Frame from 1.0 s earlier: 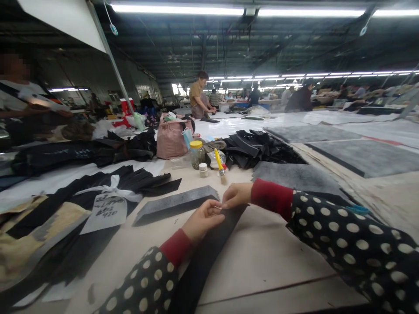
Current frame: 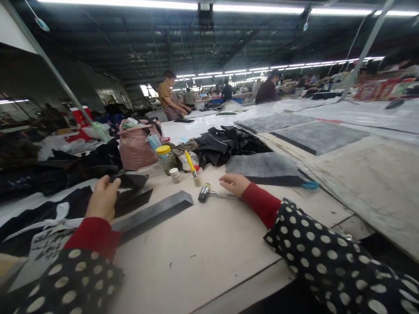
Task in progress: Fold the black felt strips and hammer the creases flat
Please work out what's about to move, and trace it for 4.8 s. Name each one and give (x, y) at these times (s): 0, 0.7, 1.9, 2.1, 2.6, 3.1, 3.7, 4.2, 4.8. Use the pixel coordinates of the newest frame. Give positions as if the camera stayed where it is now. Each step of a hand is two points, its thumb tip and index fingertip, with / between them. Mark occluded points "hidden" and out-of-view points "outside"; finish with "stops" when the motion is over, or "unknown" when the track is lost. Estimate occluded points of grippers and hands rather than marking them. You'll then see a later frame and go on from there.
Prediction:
black felt strip: (155, 200) (129, 182) stops
black felt strip with grey backing: (263, 168) (256, 171) (386, 93) (248, 212) (207, 245) stops
narrow grey felt strip: (152, 214) (152, 214) (152, 214) (152, 214) (152, 214) (152, 214) (152, 214) (141, 223) (140, 223)
small hammer with black handle: (230, 197) (230, 197) (230, 197) (230, 197) (235, 197) (233, 186) (240, 189) stops
right hand: (222, 183)/(219, 181) (235, 182)/(234, 184) (346, 142)/(338, 125) (223, 231)/(211, 226) (233, 200)/(232, 198) (231, 189)/(230, 187) (181, 215)/(182, 213) (183, 220)/(181, 219) (180, 214)/(180, 211)

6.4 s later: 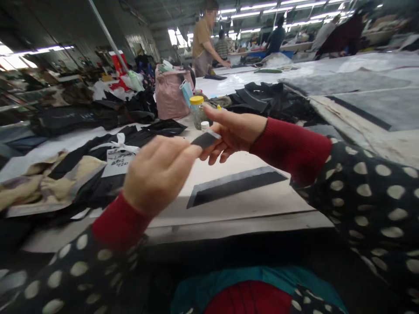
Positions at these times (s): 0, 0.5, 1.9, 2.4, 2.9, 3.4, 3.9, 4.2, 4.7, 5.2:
black felt strip with grey backing: (236, 184) (236, 184) (240, 185) (236, 185) (234, 185) (232, 186) (232, 185) (232, 185) (226, 182) (223, 182)
narrow grey felt strip: (202, 142) (227, 163) (236, 179) (235, 178) (236, 178) (234, 179) (234, 178) (233, 177) (231, 175) (231, 173)
left hand: (187, 158)/(194, 149) (212, 177)/(215, 166) (198, 197)/(200, 185) (199, 196)/(201, 183) (200, 197)/(203, 193) (199, 197)/(202, 196) (193, 206)/(204, 201) (192, 202)/(201, 198) (235, 184)/(240, 187) (268, 186)/(272, 182)
right hand: (195, 124)/(199, 151) (264, 147)/(254, 144) (266, 173)/(277, 173) (266, 173)/(279, 173) (268, 175)/(280, 175) (267, 176)/(278, 177) (275, 178)/(269, 174) (279, 186)/(268, 183) (270, 193)/(265, 187) (300, 186)/(293, 186)

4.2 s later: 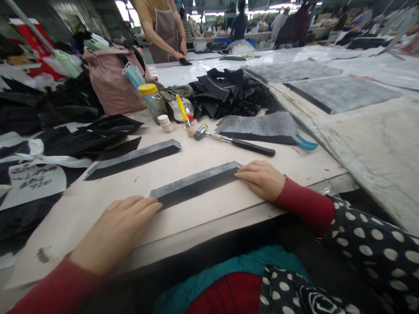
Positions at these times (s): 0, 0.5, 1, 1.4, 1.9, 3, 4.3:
black felt strip with grey backing: (198, 186) (190, 185) (188, 183) (187, 184) (183, 185) stops
narrow grey felt strip: (195, 179) (188, 179) (187, 178) (186, 178) (182, 180) stops
left hand: (149, 217)/(162, 209) (196, 187)/(204, 188) (233, 182)/(237, 176) (235, 184)/(240, 177) (235, 183)/(239, 177) (233, 181)/(236, 178) (230, 178)/(238, 174)
right hand: (243, 180)/(234, 178) (235, 190)/(230, 183) (262, 177)/(257, 177) (247, 171)/(243, 173) (244, 170)/(240, 171) (242, 179)/(235, 177) (247, 180)/(240, 177)

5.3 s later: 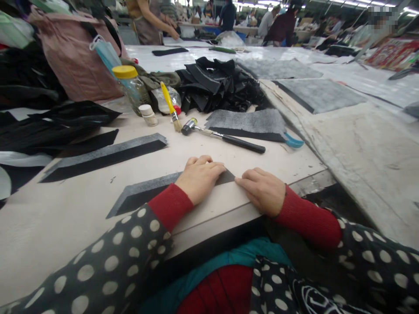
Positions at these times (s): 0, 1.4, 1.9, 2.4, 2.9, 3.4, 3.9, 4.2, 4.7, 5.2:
black felt strip with grey backing: (169, 185) (200, 181) (206, 180) (202, 182) (214, 175) (212, 179) (204, 181) (203, 182) (198, 183) (194, 184)
narrow grey felt strip: (168, 180) (203, 171) (206, 172) (203, 173) (215, 168) (210, 170) (204, 173) (200, 175) (195, 177) hidden
left hand: (220, 175)/(227, 173) (208, 167)/(215, 164) (209, 168)/(214, 170) (196, 169)/(204, 170) (209, 166)/(214, 164) (209, 168)/(214, 170) (191, 172)/(200, 170) (192, 174)/(202, 174) (176, 177)/(186, 174) (177, 178)/(187, 179)
right hand: (245, 187)/(236, 184) (228, 167)/(219, 163) (227, 167)/(219, 168) (223, 172)/(221, 170) (231, 162)/(228, 163) (221, 170)/(220, 170) (214, 170)/(215, 168) (213, 173)/(206, 174) (204, 177)/(203, 174) (190, 179)/(193, 181)

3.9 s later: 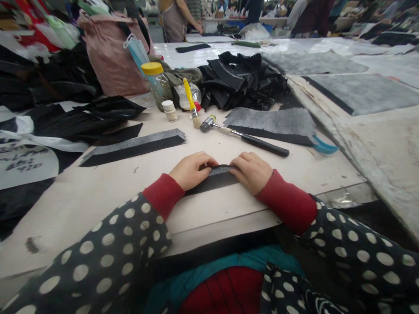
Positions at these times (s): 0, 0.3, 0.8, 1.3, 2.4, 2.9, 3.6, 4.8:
black felt strip with grey backing: (219, 180) (218, 180) (213, 181) (209, 182) (204, 183) (211, 182) (229, 210) (222, 228)
narrow grey felt strip: (219, 172) (216, 173) (210, 175) hidden hidden (210, 175) (230, 201) (230, 220)
left hand: (207, 170)/(216, 168) (208, 172)/(218, 172) (193, 173)/(202, 171) (193, 175)/(202, 176) (178, 182)/(189, 178) (180, 183)/(189, 179) (185, 179)/(189, 164) (176, 169)/(185, 165)
right hand: (231, 170)/(231, 167) (229, 173)/(221, 173) (219, 176)/(218, 172) (205, 176)/(208, 179) (197, 180)/(195, 180) (233, 175)/(229, 174) (220, 199)/(227, 192) (196, 169)/(188, 166)

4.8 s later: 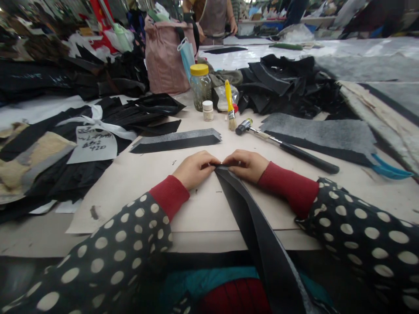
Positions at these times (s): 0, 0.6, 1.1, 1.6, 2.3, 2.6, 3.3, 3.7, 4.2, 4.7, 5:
black felt strip with grey backing: (255, 235) (254, 237) (255, 238) (254, 238) (256, 238) (274, 236) (260, 175) stops
narrow grey felt strip: (265, 229) (263, 232) (264, 232) (263, 233) (265, 233) (282, 230) (253, 168) (253, 168) stops
left hand: (212, 167)/(221, 165) (207, 170)/(215, 173) (220, 170)/(231, 160) (223, 170)/(231, 170) (227, 175)/(225, 176) (226, 174)/(221, 173) (223, 171)/(227, 162) (217, 167)/(223, 164) (216, 168)/(220, 172) (223, 175)/(221, 176) (223, 171)/(221, 174)
right hand: (231, 171)/(223, 166) (230, 173)/(224, 174) (239, 164)/(230, 163) (241, 169)/(233, 170) (248, 173)/(250, 181) (237, 190)/(247, 192) (236, 156)/(234, 156) (231, 166)/(225, 165) (231, 169)/(228, 171) (256, 176)/(248, 155) (280, 172)/(264, 162)

